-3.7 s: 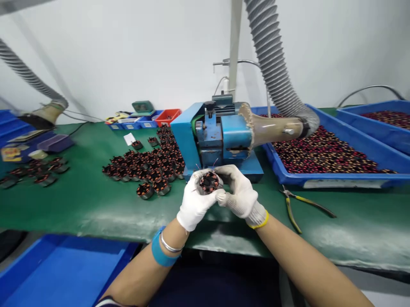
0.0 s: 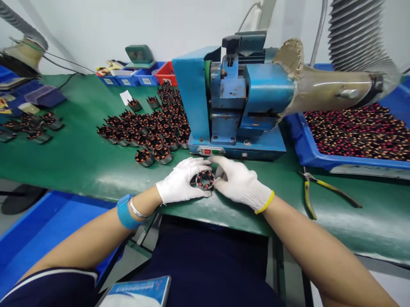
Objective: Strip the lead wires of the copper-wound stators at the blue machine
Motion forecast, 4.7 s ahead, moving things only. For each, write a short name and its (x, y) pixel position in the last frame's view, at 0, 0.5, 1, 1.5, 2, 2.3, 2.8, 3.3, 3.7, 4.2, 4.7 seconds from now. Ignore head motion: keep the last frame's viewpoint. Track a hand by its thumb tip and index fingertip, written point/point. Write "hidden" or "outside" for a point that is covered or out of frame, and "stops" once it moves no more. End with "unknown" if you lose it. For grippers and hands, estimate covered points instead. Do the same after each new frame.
copper-wound black stator: (205, 180) (205, 174) (203, 174) (202, 178) (205, 174) (208, 175) (241, 146) (253, 134) (255, 131) (218, 155) (99, 167)
left hand: (209, 194)/(211, 169) (211, 182)/(210, 165) (205, 180)/(203, 162) (206, 184)/(205, 167) (210, 178)/(206, 160) (213, 178)/(209, 160) (245, 150)/(237, 138) (258, 138)/(250, 126) (261, 136)/(251, 126) (239, 162)/(221, 142) (115, 171)/(100, 174)
right hand: (220, 177)/(211, 157) (217, 177)/(207, 156) (215, 178)/(206, 157) (230, 167)/(222, 149) (216, 157)/(214, 162) (254, 130)/(252, 139) (250, 132)/(239, 131) (261, 119)/(254, 116) (262, 118)/(259, 114) (296, 155)/(239, 138) (231, 179)/(205, 164)

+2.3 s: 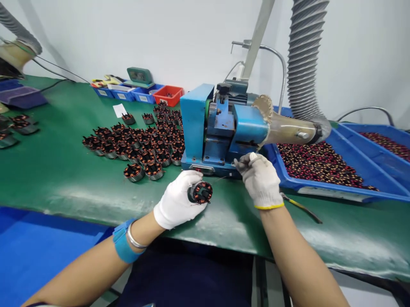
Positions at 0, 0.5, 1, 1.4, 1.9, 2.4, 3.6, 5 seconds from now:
copper-wound black stator: (201, 193) (230, 168) (240, 159) (242, 156) (212, 175) (83, 181) hidden hidden
copper-wound black stator: (134, 172) (134, 172) (134, 172) (134, 172) (134, 172) (134, 172) (220, 169) (242, 153)
left hand: (205, 196)/(203, 179) (234, 172)/(228, 161) (244, 162)/(238, 152) (246, 161)/(239, 152) (229, 182)/(215, 164) (102, 185)/(81, 189) (221, 183)/(211, 156) (258, 158)/(244, 147)
right hand: (241, 156)/(239, 163) (238, 157)/(230, 155) (247, 148)/(241, 145) (247, 147)/(245, 143) (271, 180)/(230, 162) (224, 197)/(199, 183) (213, 181)/(214, 156) (237, 154)/(249, 150)

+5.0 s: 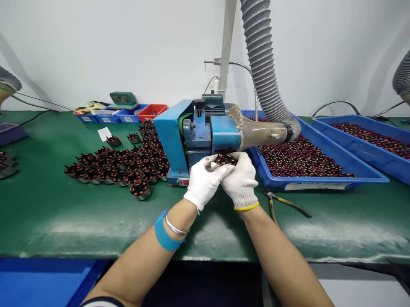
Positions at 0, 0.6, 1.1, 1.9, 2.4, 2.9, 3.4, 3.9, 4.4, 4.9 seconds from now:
copper-wound black stator: (224, 160) (224, 161) (215, 177) (203, 178) (216, 168) (219, 164) (196, 175) (199, 179) (196, 182) (207, 177)
left hand: (233, 165)/(222, 155) (238, 166)/(224, 156) (224, 189)/(215, 162) (208, 182)/(201, 163) (222, 172)/(218, 156) (229, 168)/(226, 154) (213, 180)/(202, 169) (210, 193)/(207, 170) (206, 194)/(202, 172) (214, 185)/(208, 163)
right hand: (216, 163)/(228, 157) (221, 164)/(230, 156) (208, 185)/(216, 163) (215, 171)/(213, 166) (223, 160)/(217, 157) unknown

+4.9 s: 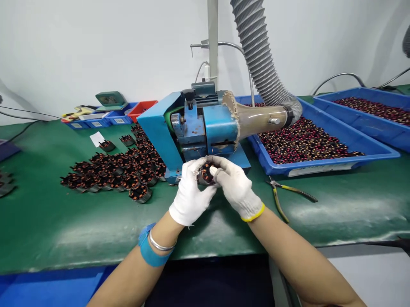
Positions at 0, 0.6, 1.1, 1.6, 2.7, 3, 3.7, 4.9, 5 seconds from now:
copper-wound black stator: (207, 173) (223, 161) (195, 175) (199, 190) (212, 168) (216, 162) (216, 166) (226, 160) (226, 162)
left hand: (215, 181)/(205, 159) (228, 168)/(221, 147) (208, 185)/(196, 164) (203, 197)/(207, 179) (221, 174)/(208, 153) (223, 170)/(210, 151) (221, 173)/(210, 155) (229, 169)/(220, 149) (230, 170)/(221, 150)
right hand: (211, 169)/(207, 159) (228, 153)/(222, 149) (215, 184)/(205, 160) (211, 194)/(192, 175) (219, 161)/(211, 154) (222, 157)/(216, 151) (222, 160)/(216, 154) (232, 153)/(223, 150) (233, 154)/(223, 151)

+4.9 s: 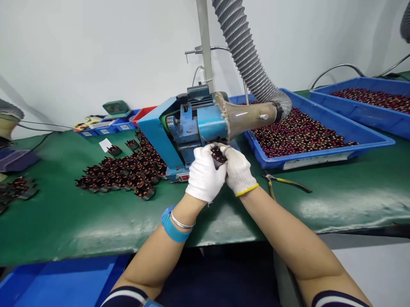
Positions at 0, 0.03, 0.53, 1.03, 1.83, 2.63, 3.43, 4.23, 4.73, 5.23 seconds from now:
copper-wound black stator: (218, 156) (218, 158) (116, 230) hidden hidden hidden hidden hidden hidden hidden
copper-wound black stator: hidden hidden hidden (83, 194) (87, 194) (140, 209) (210, 152) (208, 163) (194, 168) (201, 173)
left hand: (221, 164)/(212, 147) (222, 165)/(213, 148) (125, 226)/(103, 223) (100, 196)/(75, 190) (107, 196)/(83, 191) (155, 205)/(140, 197) (216, 158)/(204, 149) (220, 168)/(204, 154) (189, 182)/(200, 156) (214, 180)/(202, 163)
right hand: (222, 149)/(214, 147) (222, 151)/(214, 148) (205, 170)/(198, 176) (185, 198)/(187, 194) (186, 202)/(185, 202) (176, 220)/(174, 199) (204, 156)/(210, 145) (202, 170)/(211, 152) (197, 181)/(196, 155) (234, 141)/(231, 150)

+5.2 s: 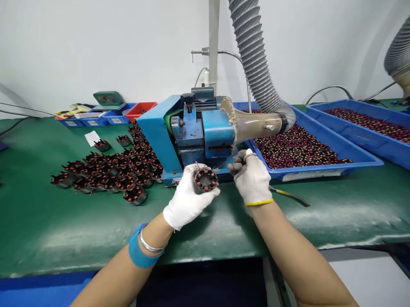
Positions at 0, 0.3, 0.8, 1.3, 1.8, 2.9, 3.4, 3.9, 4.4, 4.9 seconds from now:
copper-wound black stator: (205, 180) (210, 171) (221, 159) (220, 161) (200, 179) (196, 184) (209, 171) (218, 164) (206, 176) (198, 177)
left hand: (218, 189)/(206, 169) (212, 177)/(201, 162) (218, 165)/(214, 151) (217, 164)/(213, 152) (213, 185)/(198, 167) (208, 195)/(200, 171) (216, 181)/(206, 159) (225, 171)/(217, 151) (213, 186)/(203, 163) (210, 187)/(202, 167)
right hand: (242, 149)/(237, 157) (197, 180)/(206, 159) (215, 160)/(217, 151) (213, 161)/(217, 151) (202, 195)/(209, 159) (220, 166)/(218, 167) (214, 168)/(208, 160) (225, 160)/(219, 152) (213, 177)/(207, 163) (227, 165)/(225, 160)

